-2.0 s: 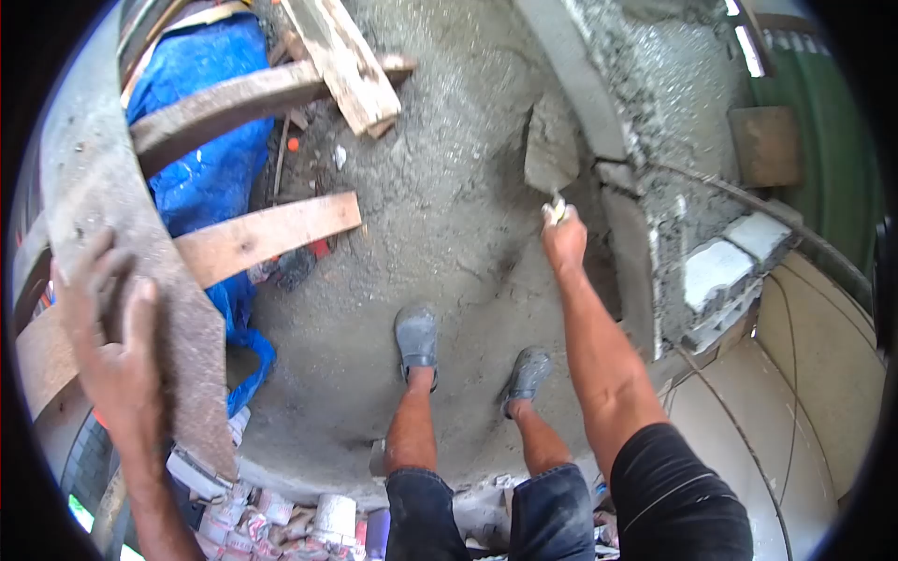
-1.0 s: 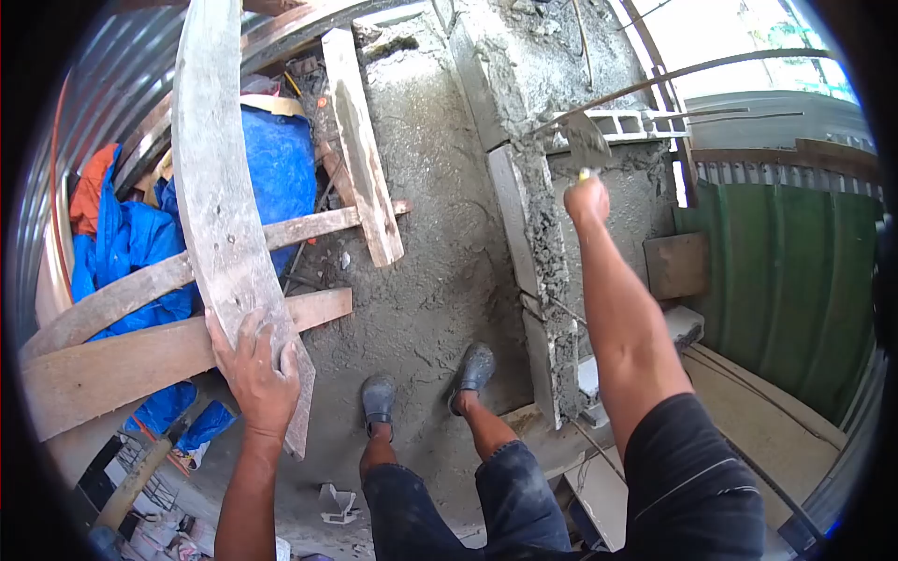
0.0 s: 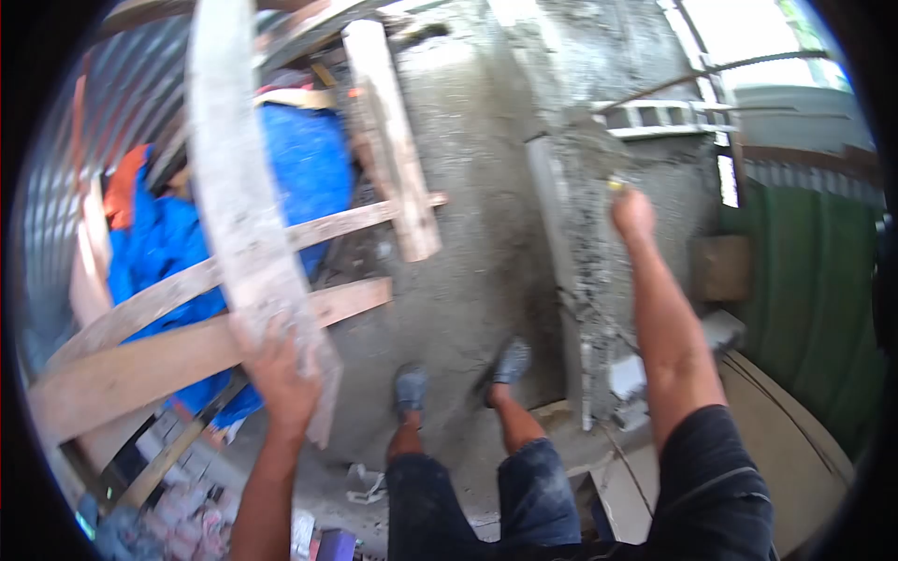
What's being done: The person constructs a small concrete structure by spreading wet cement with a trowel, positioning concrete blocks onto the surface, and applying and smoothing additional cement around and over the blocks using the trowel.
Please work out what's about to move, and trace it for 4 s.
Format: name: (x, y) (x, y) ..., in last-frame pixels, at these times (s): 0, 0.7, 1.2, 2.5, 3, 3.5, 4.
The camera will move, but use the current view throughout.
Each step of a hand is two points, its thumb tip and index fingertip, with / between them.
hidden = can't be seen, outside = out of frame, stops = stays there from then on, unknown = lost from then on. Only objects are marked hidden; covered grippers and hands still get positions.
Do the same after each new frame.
steel trowel with yellow handle: (600, 151) (520, 389) (536, 483) (478, 374) (452, 309) (481, 301) (517, 327)
left hand: (304, 350)/(292, 328) (309, 369)/(290, 345) (309, 382)/(247, 362) (268, 356)/(255, 340) (285, 361)/(262, 341) stops
right hand: (618, 195)/(624, 199) (533, 436)/(538, 440) (522, 522)/(529, 519) (510, 388)/(512, 388) (465, 337)/(470, 333) (480, 326)/(487, 325) (500, 351)/(504, 354)

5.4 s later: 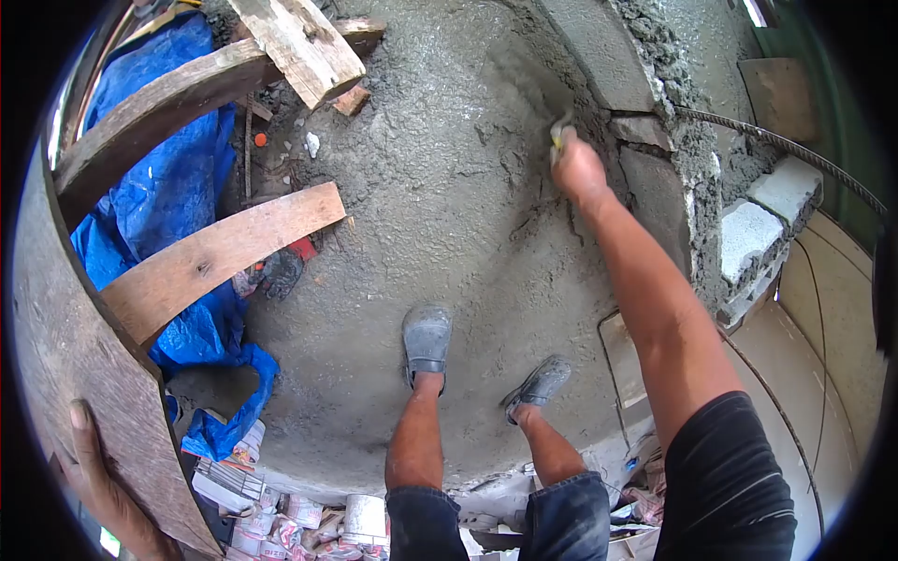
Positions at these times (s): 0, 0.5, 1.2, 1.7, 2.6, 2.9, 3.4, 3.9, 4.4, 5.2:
steel trowel with yellow handle: (540, 91) (472, 103) (533, 274) (560, 245) (633, 212) (736, 40) hidden hidden hidden hidden
left hand: (70, 406)/(68, 393) (70, 408)/(69, 379) (69, 398)/(73, 369) (61, 404)/(60, 374) unknown
right hand: (560, 148)/(563, 142) (483, 168)/(499, 164) (559, 319)/(566, 317) (575, 293)/(583, 287) (640, 321)/(658, 318) (735, 212)/(739, 224) unknown

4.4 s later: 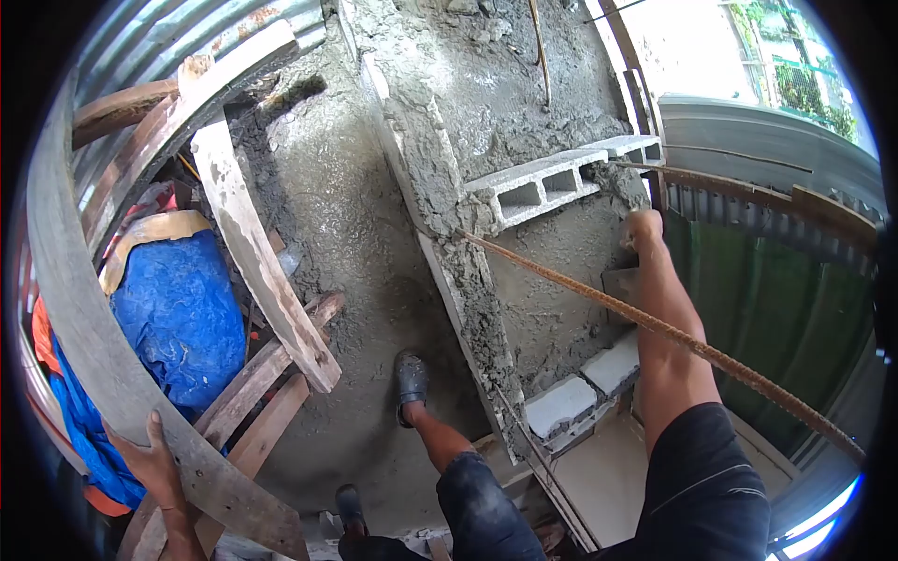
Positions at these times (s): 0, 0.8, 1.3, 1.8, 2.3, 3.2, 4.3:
steel trowel with yellow handle: (627, 188) (627, 201) (634, 204) (542, 302) (428, 513) outside outside
left hand: (143, 415)/(104, 415) (144, 415)/(104, 416) (147, 415)/(105, 414) (148, 420)/(100, 421) (155, 437)/(103, 431) outside outside
right hand: (631, 218)/(630, 221) (620, 220)/(617, 225) (631, 237)/(633, 241) (525, 320)/(520, 329) (446, 552)/(454, 541) outside outside

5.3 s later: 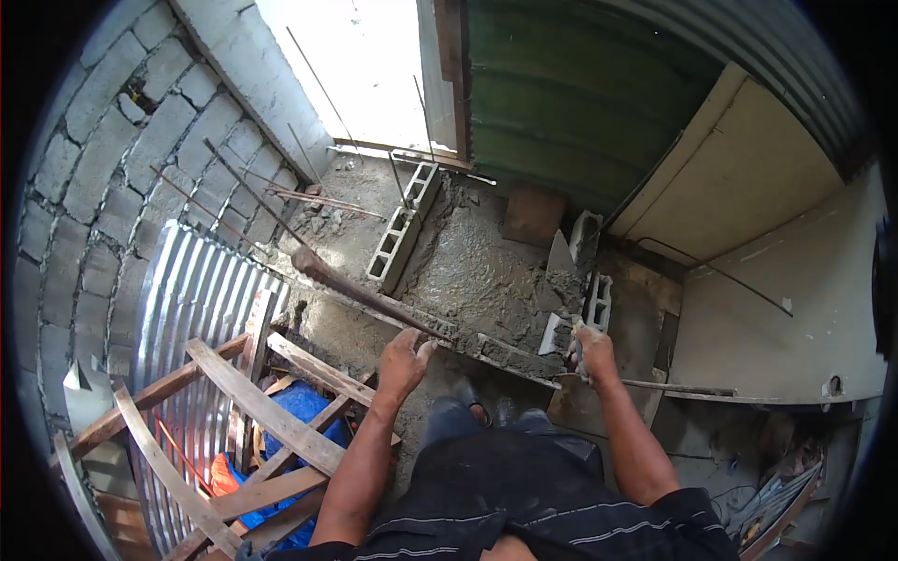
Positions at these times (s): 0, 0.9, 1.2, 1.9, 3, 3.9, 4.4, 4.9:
steel trowel with yellow handle: (564, 280) (529, 185) (476, 191) (518, 196) (540, 182) (532, 160) (571, 204) (548, 231)
left hand: (433, 344)/(423, 333) (429, 333)/(424, 325) (434, 329)/(433, 322) (471, 369)/(459, 379) (440, 269)/(445, 280) (393, 193)/(392, 201) (436, 164)/(432, 172) (470, 137)/(469, 142)
right hand: (581, 328)/(572, 338) (543, 209)/(544, 229) (488, 202)/(502, 212) (534, 201)/(545, 206) (556, 183)/(566, 188) (548, 165)/(556, 177) (578, 211)/(583, 225) (539, 236)/(544, 251)

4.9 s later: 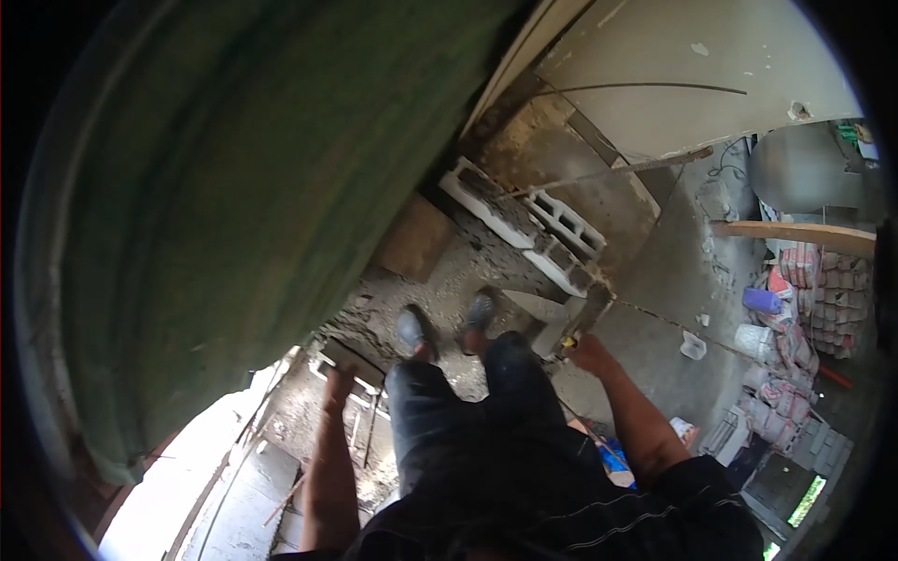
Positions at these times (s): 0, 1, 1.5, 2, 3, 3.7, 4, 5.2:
steel trowel with yellow handle: (544, 317) (498, 267) (496, 237) (486, 228) (451, 210) (513, 262) (515, 261) (539, 285)
square brown board: (414, 238) (417, 237) (398, 255) stops
left hand: (351, 371)/(354, 368) (402, 248)/(385, 230) (391, 270)/(382, 262) (460, 295)/(449, 281) (454, 296)/(446, 289) (457, 299)/(451, 293) (460, 303)/(454, 297) (463, 304)/(458, 298)
right hand: (564, 347)/(575, 340) (510, 289)/(514, 299) (502, 256)/(508, 253) (499, 250)/(501, 244) (466, 233)/(465, 222) (530, 285)/(530, 274) (537, 284)/(534, 272) (532, 303)/(534, 307)

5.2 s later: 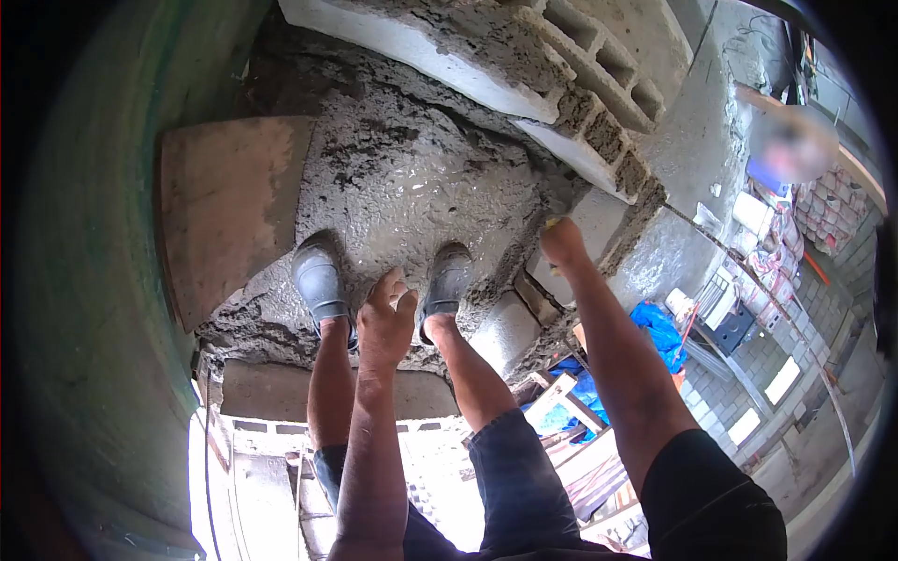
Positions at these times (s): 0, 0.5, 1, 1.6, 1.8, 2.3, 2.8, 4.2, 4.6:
steel trowel with yellow handle: (556, 189) (574, 214) (549, 225) (490, 223) (430, 259) (438, 162) (465, 178) (604, 515) (493, 558)
left hand: (409, 295)/(394, 274) (403, 295)/(389, 276) (397, 292)/(384, 273) (398, 292)/(383, 273) (389, 287)/(378, 268) (383, 275)/(372, 258) (375, 300)/(366, 284) (704, 450)/(702, 403) (703, 393)/(699, 353)
right hand: (547, 230)/(548, 235) (557, 236)/(555, 242) (530, 254)/(529, 258) (478, 278)/(485, 279) (459, 304)/(467, 301) (445, 184)/(458, 182) (482, 214)/(498, 194) outside/(563, 551) outside

